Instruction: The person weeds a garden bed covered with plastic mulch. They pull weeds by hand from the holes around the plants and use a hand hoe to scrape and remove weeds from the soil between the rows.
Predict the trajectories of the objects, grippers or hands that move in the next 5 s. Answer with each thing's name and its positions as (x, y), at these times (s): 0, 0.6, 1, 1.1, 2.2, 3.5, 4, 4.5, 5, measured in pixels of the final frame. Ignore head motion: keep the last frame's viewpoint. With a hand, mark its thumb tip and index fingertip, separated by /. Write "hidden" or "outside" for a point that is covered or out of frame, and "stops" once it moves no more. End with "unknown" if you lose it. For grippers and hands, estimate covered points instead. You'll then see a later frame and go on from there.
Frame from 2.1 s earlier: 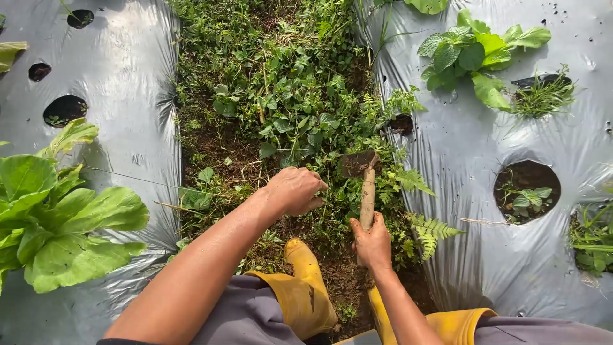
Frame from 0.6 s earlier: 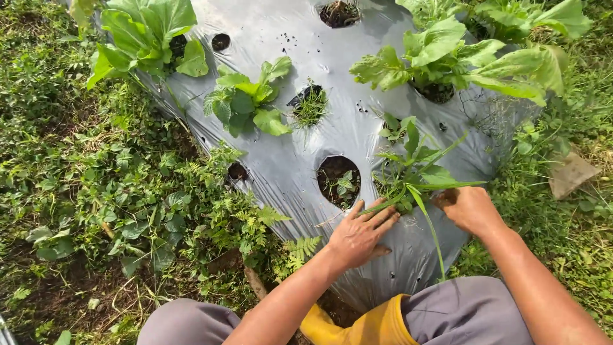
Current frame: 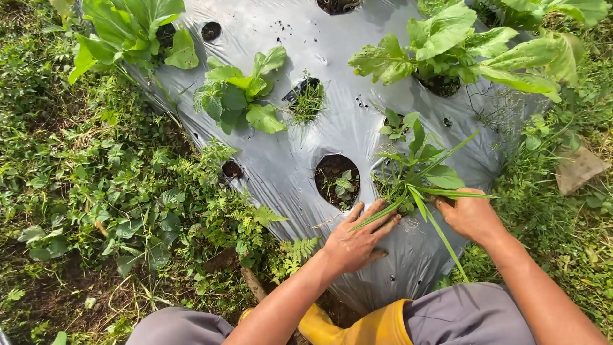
bunch of long-bladed grassy weeds: (414, 180) (414, 180) (413, 174) (412, 173) (413, 173) (411, 175) (412, 174) (401, 167) (405, 169)
right hand: (435, 197)/(442, 201) (421, 197)/(415, 188) (418, 207)/(416, 205) (435, 193)/(443, 203) (428, 201)/(435, 198) (393, 223)/(412, 210) (406, 207)/(405, 185) (389, 198)/(395, 197) (388, 194)/(392, 199)

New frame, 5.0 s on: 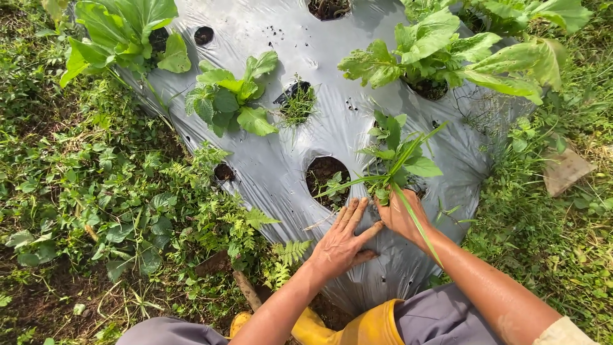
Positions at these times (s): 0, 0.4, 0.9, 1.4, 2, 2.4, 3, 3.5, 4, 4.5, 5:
bunch of long-bladed grassy weeds: (395, 172) (402, 171) (395, 174) (391, 173) (450, 141) (526, 158) (391, 120) (434, 111) (438, 105) (390, 118) (320, 176)
left hand: (376, 253)/(386, 222) (376, 254)/(386, 222) (376, 254)/(384, 222) (376, 253)/(386, 221) (376, 254)/(385, 223) (374, 253)/(383, 222) (374, 254)/(384, 223) (375, 254)/(383, 222) (374, 253)/(383, 222) (373, 254)/(382, 222) (329, 232)/(326, 218)
right hand: (378, 195)/(381, 200) (412, 198)/(414, 185) (416, 197)/(415, 174) (396, 191)/(401, 192) (436, 163)/(437, 169) (496, 168)/(504, 177) (384, 144)/(400, 146) (399, 133)/(408, 122) (420, 122)/(453, 125) (378, 143)/(377, 137) (343, 186)/(349, 185)

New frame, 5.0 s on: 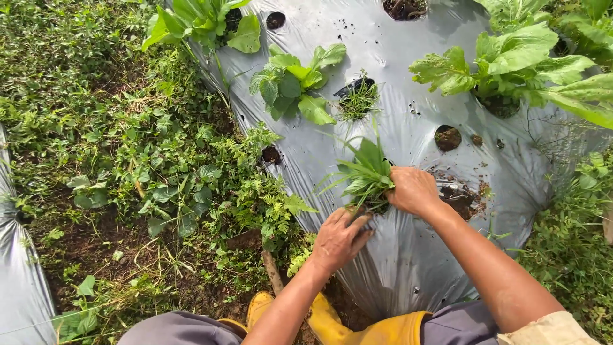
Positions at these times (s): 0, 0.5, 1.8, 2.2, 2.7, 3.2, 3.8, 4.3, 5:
bunch of long-bladed grassy weeds: (370, 174) (362, 193) (364, 167) (387, 152) (388, 148) (369, 155) (377, 165) (402, 171) (283, 198)
left hand: (371, 231)/(370, 217) (370, 232)/(364, 226) (369, 233)/(374, 220) (370, 232)/(374, 220) (370, 234)/(374, 221) (370, 232)/(374, 220) (369, 233)/(374, 221) (392, 239)/(398, 222) (285, 235)/(283, 229)
right hand: (391, 188)/(398, 189) (390, 204)/(395, 204) (384, 186)/(379, 175) (402, 174)/(412, 176) (392, 167)/(395, 165) (381, 178)/(380, 181) (397, 190)/(412, 187) (410, 194)/(422, 199) (307, 207)/(311, 197)

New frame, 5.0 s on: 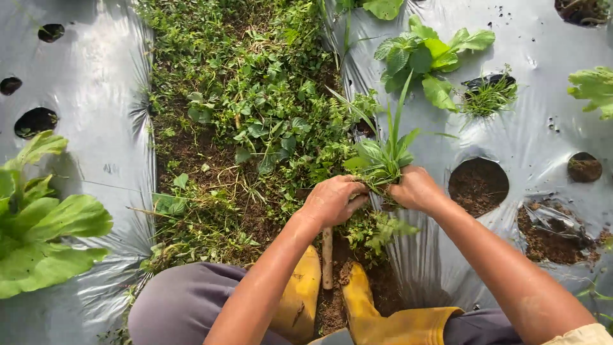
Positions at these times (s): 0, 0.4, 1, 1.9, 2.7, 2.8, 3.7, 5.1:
hand hoe with wooden handle: (328, 249) (328, 249) (328, 249) (323, 233) (323, 229) (323, 232) (360, 218) (397, 259)
bunch of long-bladed grassy weeds: (385, 161) (233, 177) (156, 305) (152, 300) stops
left hand: (368, 198)/(365, 193) (208, 229)/(211, 212) (180, 301)/(159, 286) (223, 238)/(221, 228) (255, 227)/(261, 212) (252, 231)/(259, 215) (296, 238)/(285, 232) (351, 241)/(356, 241)
right hand: (394, 182)/(399, 175) (264, 207)/(258, 192) (194, 285)/(165, 278) (323, 260)/(338, 253) (318, 246)/(324, 248) (314, 247)/(319, 253) (345, 261)/(355, 268) (378, 296)/(394, 302)

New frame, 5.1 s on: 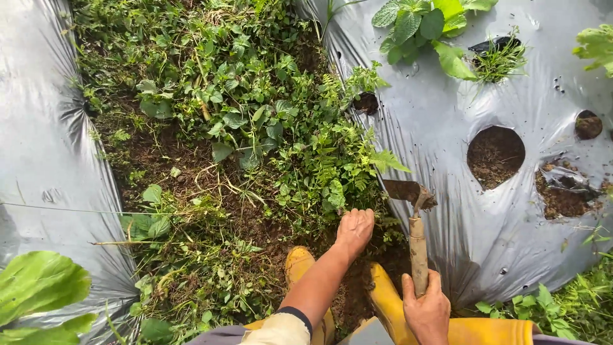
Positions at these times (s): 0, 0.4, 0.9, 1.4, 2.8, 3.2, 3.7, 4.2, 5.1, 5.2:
hand hoe with wooden handle: (417, 235) (388, 238) (389, 240) (391, 245) (385, 235) (406, 230) (414, 233) (412, 233) (411, 225) (410, 225)
left hand: (358, 224)/(363, 223) (358, 226)/(359, 232) (333, 226)/(339, 228) (323, 212)/(324, 210) (342, 214)/(340, 206) (369, 220)/(359, 197) (359, 223)/(368, 216) (299, 207)/(301, 204) (355, 204)/(351, 210) (353, 206)/(350, 209)
right hand: (406, 276)/(420, 277) (393, 279)/(407, 271) (392, 282)/(406, 274) (392, 288)/(405, 283) (390, 279)/(402, 271) (400, 275)/(415, 268) (405, 275)/(418, 272) (401, 273)/(412, 270) (397, 265)/(409, 262) (396, 265)/(408, 262)

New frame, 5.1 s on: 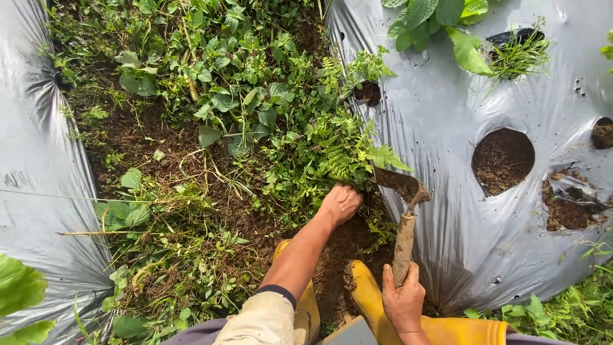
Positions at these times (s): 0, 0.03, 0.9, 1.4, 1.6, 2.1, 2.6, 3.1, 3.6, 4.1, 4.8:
hand hoe with wooden handle: (405, 228) (405, 228) (402, 227) (398, 227) (389, 227) (359, 214) (366, 243) (362, 240) (367, 247) (370, 258) (369, 257)
left hand: (349, 200)/(344, 205) (347, 201)/(343, 204) (330, 191)/(328, 203) (340, 210)/(330, 185) (321, 215)/(336, 200) (320, 210)/(318, 216) (315, 214)/(310, 220) (305, 216)/(298, 224) (305, 220)/(298, 231) (308, 221)/(299, 226) (318, 237)/(336, 222)
right hand: (387, 268)/(400, 266) (387, 268)/(399, 265) (384, 268)/(394, 268) (379, 267)/(389, 267) (376, 268)/(385, 265) (357, 247)/(368, 246) (356, 271)/(362, 281) (352, 269)/(355, 279) (358, 278)/(366, 287) (359, 287)/(363, 296) (362, 285)/(368, 298)

